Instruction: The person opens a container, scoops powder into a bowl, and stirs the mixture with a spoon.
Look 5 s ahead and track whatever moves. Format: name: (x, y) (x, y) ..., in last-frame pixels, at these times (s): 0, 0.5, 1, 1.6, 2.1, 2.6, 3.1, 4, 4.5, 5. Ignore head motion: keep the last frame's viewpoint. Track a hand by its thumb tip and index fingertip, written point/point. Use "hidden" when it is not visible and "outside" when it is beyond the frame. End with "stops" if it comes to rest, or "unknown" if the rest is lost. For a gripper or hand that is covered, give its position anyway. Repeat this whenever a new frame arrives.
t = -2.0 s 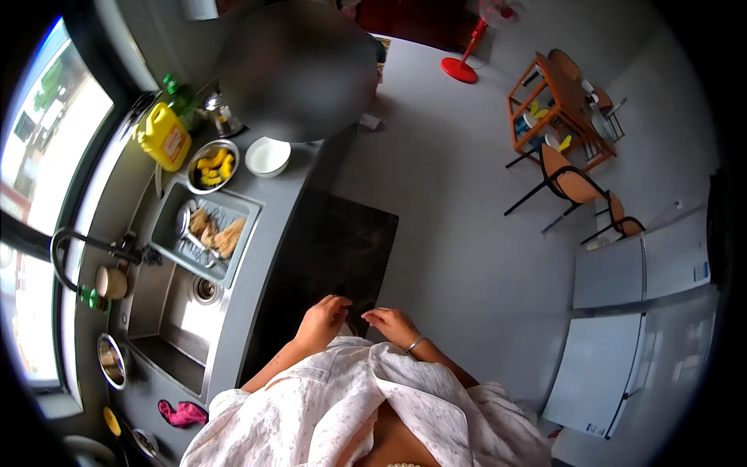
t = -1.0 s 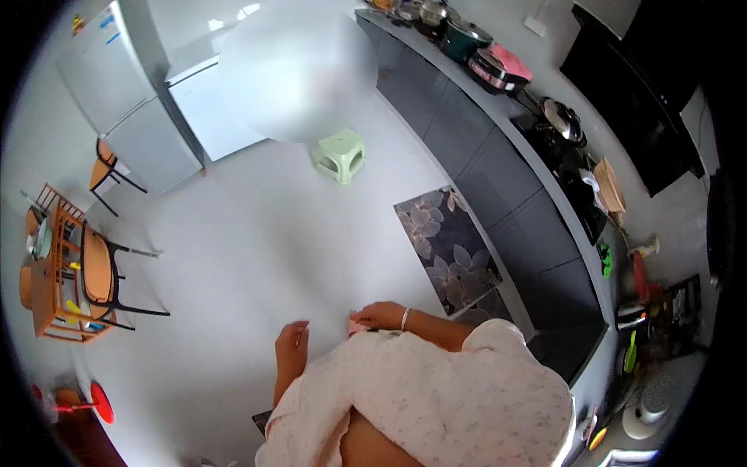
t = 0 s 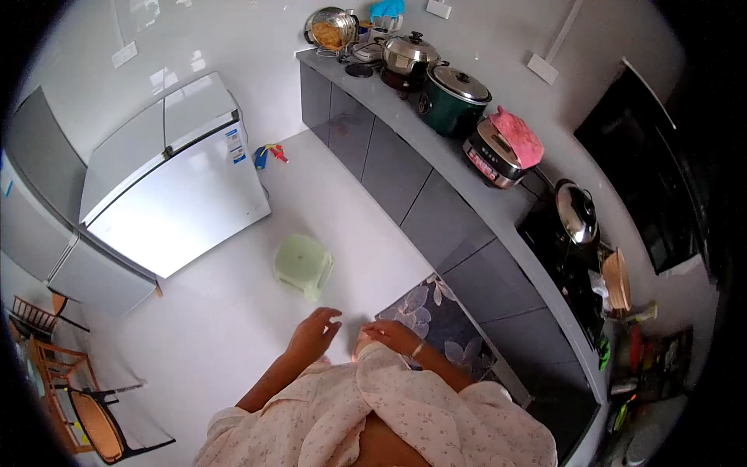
milk powder can with yellow hinged lid: (364, 32) (364, 32) (364, 32) (364, 32) (364, 32) (364, 32) (364, 32) (366, 28) (367, 1) outside
small lighter: hidden hidden hidden hidden hidden (367, 18) (367, 18) (370, 23) outside (374, 0)
left hand: (337, 325)/(337, 315) (402, 223)/(407, 222) (353, 83)/(382, 84) (333, 43)/(357, 54) (324, 23)/(346, 33) unknown
right hand: (368, 333)/(366, 330) (382, 184)/(380, 188) (335, 101)/(332, 106) (337, 66)/(334, 70) (338, 61)/(336, 61) (363, 68)/(362, 65) (359, 19)/(364, 16) (362, 25)/(373, 23) outside outside

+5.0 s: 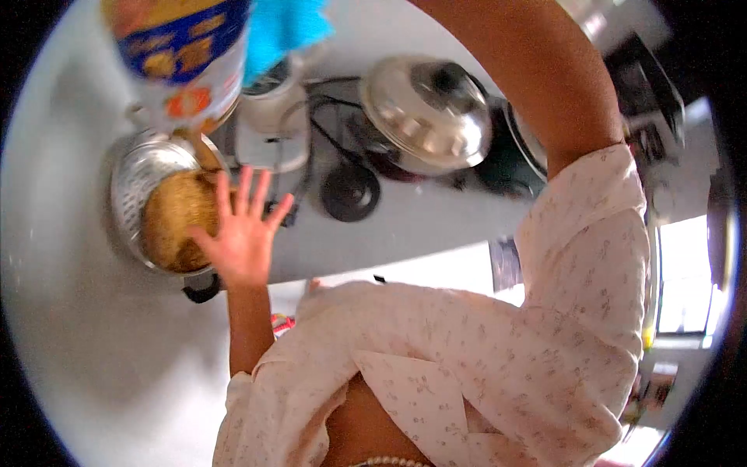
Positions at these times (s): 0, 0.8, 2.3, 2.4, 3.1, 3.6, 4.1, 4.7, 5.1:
milk powder can with yellow hinged lid: (187, 53) (427, 249) (580, 305) (584, 311) (631, 304) (626, 308) (634, 323) stops
small lighter: (221, 31) (542, 228) (621, 295) hidden hidden hidden hidden hidden hidden
left hand: (186, 231)/(235, 163) (422, 268)/(436, 244) (567, 275)/(562, 288) (573, 282)/(567, 295) unknown
right hand: (165, 31)/outside (528, 233)/(533, 216) (603, 325)/(618, 303) (605, 329)/(620, 311) (632, 304)/(640, 298) (641, 308)/(646, 305) (652, 324)/(650, 320) (660, 332)/(655, 326) (652, 336)/(649, 331)

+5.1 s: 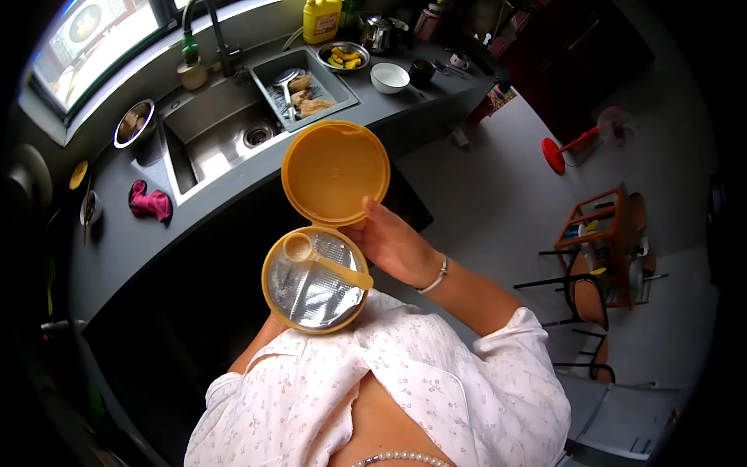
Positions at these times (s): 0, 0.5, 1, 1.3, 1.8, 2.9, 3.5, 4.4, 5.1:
milk powder can with yellow hinged lid: (315, 280) (343, 153) (345, 86) (342, 80) (342, 80) (347, 68) (343, 84) (345, 78) (350, 81)
yellow plastic measuring scoop: (322, 259) (322, 259) (322, 259) (322, 259) (322, 259) (342, 85) (346, 107) hidden hidden
left hand: (284, 255)/(306, 244) (315, 172)/(331, 167) (300, 97)/(301, 97) (332, 76)/(316, 73) (329, 78)/(313, 73) (360, 77)/(358, 75) (320, 92)/(320, 95) (331, 90)/(330, 78) (365, 104)/(331, 75)
right hand: (368, 194)/(330, 202) (367, 73)/(344, 91) (338, 44)/(325, 62) (334, 46)/(323, 63) (335, 47)/(327, 63) (371, 53)/(371, 54) (363, 65)/(362, 63) (355, 101)/(343, 105) (361, 100)/(361, 103)

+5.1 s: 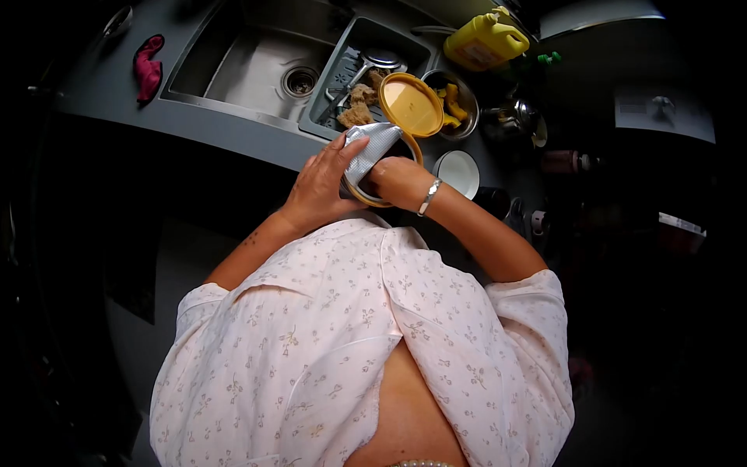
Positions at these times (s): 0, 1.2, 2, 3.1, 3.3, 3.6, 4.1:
milk powder can with yellow hinged lid: (381, 166) (391, 167) stops
yellow plastic measuring scoop: hidden (394, 168) (430, 180) (468, 185) (479, 187) (482, 184) (409, 175)
left hand: (365, 206)/(366, 139) (382, 209)/(384, 148) (382, 210)/(380, 148) (378, 210)/(375, 148) (380, 211)/(376, 148) (379, 210)/(373, 148) (383, 210)/(381, 148)
right hand: (378, 189)/(379, 188) (414, 173)/(409, 187) (459, 199)/(446, 212) (468, 208)/(479, 198) (477, 210)/(482, 202) (491, 213)/(484, 210) (436, 194)/(431, 186)

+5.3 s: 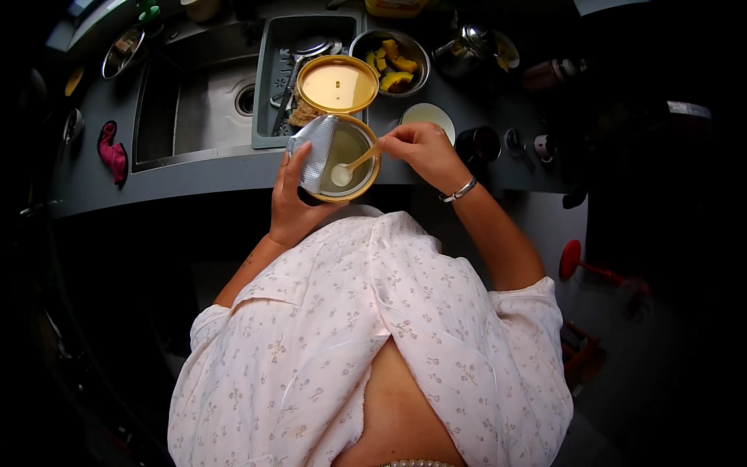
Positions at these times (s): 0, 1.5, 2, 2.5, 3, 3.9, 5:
yellow plastic measuring scoop: (356, 163) (447, 137) (467, 133) hidden hidden (364, 161) (447, 136)
right hand: (381, 143)/(384, 146) (455, 167)/(457, 157) (493, 159)/(487, 155) (351, 165)/(349, 163) (357, 175)/(360, 176) (399, 143)/(396, 151) (456, 165)/(458, 156)

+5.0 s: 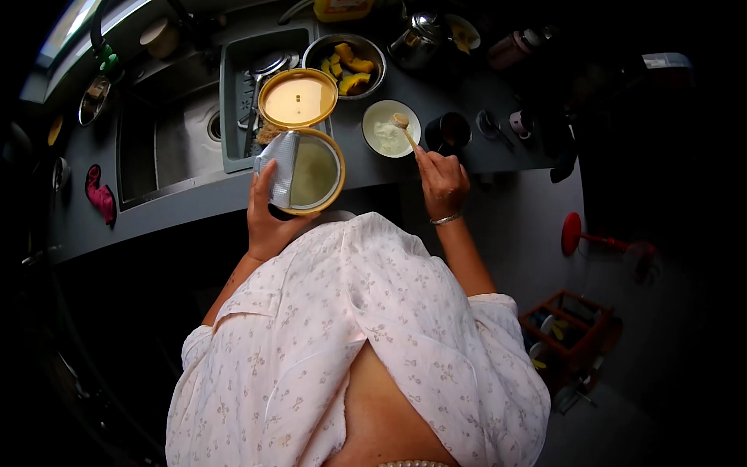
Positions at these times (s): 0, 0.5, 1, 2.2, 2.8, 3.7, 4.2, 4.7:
yellow plastic measuring scoop: (406, 130) (408, 127) hidden (314, 185) (312, 165) (358, 148) (408, 133) (422, 126)
right hand: (421, 157)/(420, 147) (445, 145)/(436, 143) (314, 171)/(315, 169) (323, 166)/(326, 163) (335, 146)/(339, 152) (403, 143)/(396, 152) (423, 159)/(423, 149) (446, 146)/(444, 142)

